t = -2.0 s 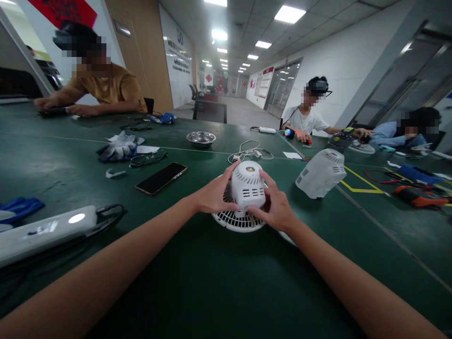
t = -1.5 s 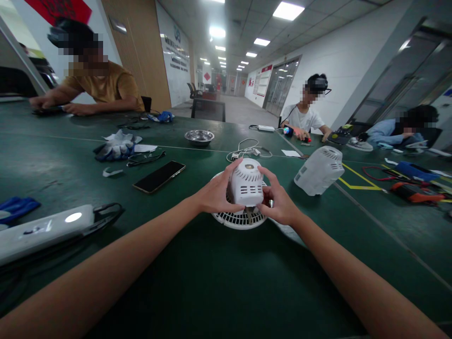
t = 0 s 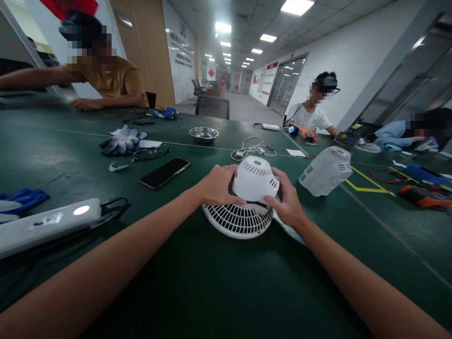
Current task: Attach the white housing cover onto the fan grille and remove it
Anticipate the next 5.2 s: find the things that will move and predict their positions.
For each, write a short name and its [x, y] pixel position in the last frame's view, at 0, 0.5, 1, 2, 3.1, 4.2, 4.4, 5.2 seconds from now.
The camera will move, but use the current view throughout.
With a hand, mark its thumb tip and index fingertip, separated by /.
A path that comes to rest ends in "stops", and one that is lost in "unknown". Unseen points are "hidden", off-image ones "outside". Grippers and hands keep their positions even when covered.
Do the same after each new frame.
white fan grille with motor: [237, 213] [237, 213] [237, 215] [239, 206] [243, 208] [255, 182] [254, 184] [242, 179]
white vented housing cover: [255, 180] [254, 183] [254, 183] [255, 181] [256, 181] hidden hidden [294, 179]
left hand: [246, 206]/[247, 173] [246, 199]/[246, 181] [245, 199]/[247, 182] [240, 189]/[246, 162] [250, 202]/[251, 161] [235, 174]/[232, 175] [235, 174]/[231, 175] [226, 174]/[223, 173]
right hand: [261, 197]/[267, 169] [258, 200]/[263, 170] [260, 199]/[260, 173] [254, 202]/[263, 164] [253, 202]/[264, 165] unknown

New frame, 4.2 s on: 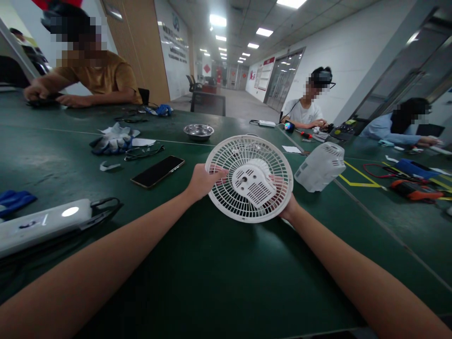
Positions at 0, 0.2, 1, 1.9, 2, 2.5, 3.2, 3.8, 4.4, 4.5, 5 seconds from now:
white fan grille with motor: [249, 179] [248, 181] [236, 176] [237, 175] [238, 176] [237, 176] [238, 176] [238, 176] [239, 176] [239, 176] [243, 175]
white vented housing cover: hidden hidden hidden hidden hidden hidden [348, 152] [278, 171] [273, 171] stops
stack of white housing covers: [320, 167] [320, 167] [324, 164] [308, 156] [326, 156] [332, 163] [326, 171] stops
left hand: [229, 171]/[226, 172] [228, 171]/[225, 172] [220, 171]/[217, 170] [220, 171]/[218, 171] [220, 171]/[218, 170] [220, 170]/[218, 171] [220, 170]/[218, 171] [221, 170]/[218, 171] [220, 170]/[218, 171] [220, 169]/[218, 171] [204, 152]/[216, 164]

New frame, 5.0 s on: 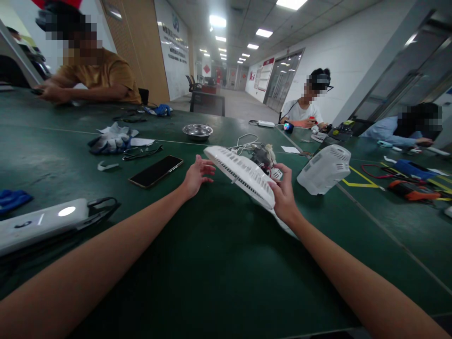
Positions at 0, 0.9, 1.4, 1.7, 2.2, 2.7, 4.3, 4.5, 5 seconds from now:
white fan grille with motor: [242, 175] [231, 196] [231, 196] [229, 203] [227, 212] [227, 213] [234, 200] [234, 193] [249, 174]
white vented housing cover: [273, 169] [273, 169] [263, 166] [246, 175] [245, 182] [245, 182] [249, 175] [251, 172] [261, 173]
left hand: [203, 152]/[215, 164] [218, 172]/[218, 167] [219, 171]/[221, 167] [227, 163]/[234, 165] [237, 195]/[236, 179] [238, 195]/[238, 180] [237, 184]/[235, 156] [218, 165]/[219, 165] [223, 168]/[223, 168]
right hand: [265, 180]/[271, 166] [267, 181]/[278, 160] [278, 168]/[271, 166] [251, 194]/[263, 162] [252, 199]/[256, 163] [248, 198]/[254, 161] [252, 194]/[260, 159] [254, 193]/[265, 159] [273, 172]/[263, 172]

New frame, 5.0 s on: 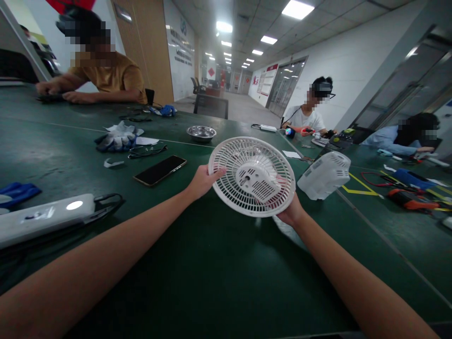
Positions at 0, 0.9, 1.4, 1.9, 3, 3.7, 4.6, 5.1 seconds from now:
white fan grille with motor: [251, 177] [242, 179] stops
white vented housing cover: [264, 176] [292, 177] [292, 179] [292, 179] hidden hidden hidden hidden
white vented housing cover: hidden hidden hidden hidden hidden [343, 154] [267, 170] [267, 170]
stack of white housing covers: [324, 175] [324, 175] [329, 172] [343, 159] [327, 167] [319, 173] stops
left hand: [227, 170]/[227, 169] [224, 174]/[222, 175] [223, 175]/[221, 174] [223, 174]/[222, 174] [223, 174]/[222, 174] [223, 174]/[222, 174] [222, 172]/[223, 174] [212, 157]/[220, 174]
right hand: [275, 175]/[266, 176] [290, 184]/[299, 170] [316, 177]/[343, 171] [322, 165]/[352, 164] [316, 174]/[337, 171] [322, 168]/[355, 159] [276, 176]/[274, 176] [265, 177]/[253, 183]

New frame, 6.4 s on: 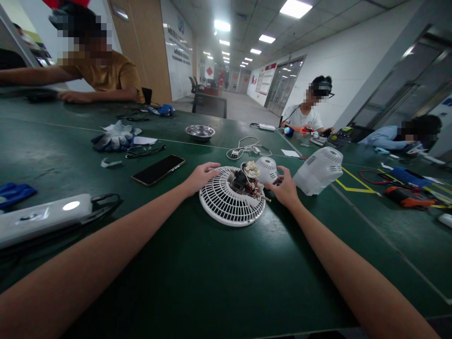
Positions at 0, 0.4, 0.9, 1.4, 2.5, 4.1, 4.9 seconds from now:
white fan grille with motor: [232, 194] [232, 196] [228, 212] [228, 211] [236, 209] [249, 183] [239, 176]
white vented housing cover: [267, 170] [256, 163] [247, 184] [246, 183] [246, 180] [283, 170] [287, 177]
left hand: [220, 172]/[221, 166] [227, 164]/[232, 160] [237, 198]/[238, 179] [238, 196]/[239, 179] [239, 202]/[244, 159] [226, 174]/[225, 176] [218, 171]/[217, 172]
right hand: [265, 181]/[277, 167] [265, 176]/[270, 163] [252, 199]/[257, 166] [250, 198]/[256, 163] [252, 201]/[252, 167] [278, 176]/[293, 170] unknown

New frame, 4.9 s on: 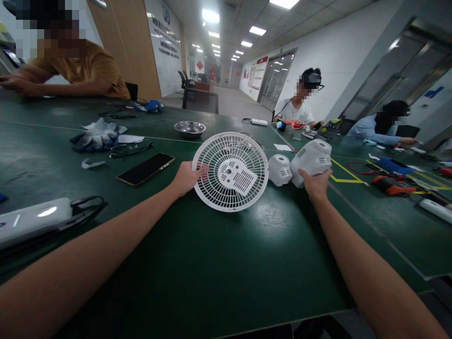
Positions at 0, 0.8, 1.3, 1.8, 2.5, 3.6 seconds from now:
white fan grille with motor: [230, 172] [231, 172] [232, 172] [231, 172] [232, 172] [224, 186]
stack of white housing covers: hidden [291, 151] [312, 158] [303, 165] stops
left hand: [209, 168]/[208, 169] [210, 168]/[209, 169] [209, 168]/[209, 169] [209, 167]/[209, 169] [212, 172]/[211, 171] [199, 151]/[207, 172]

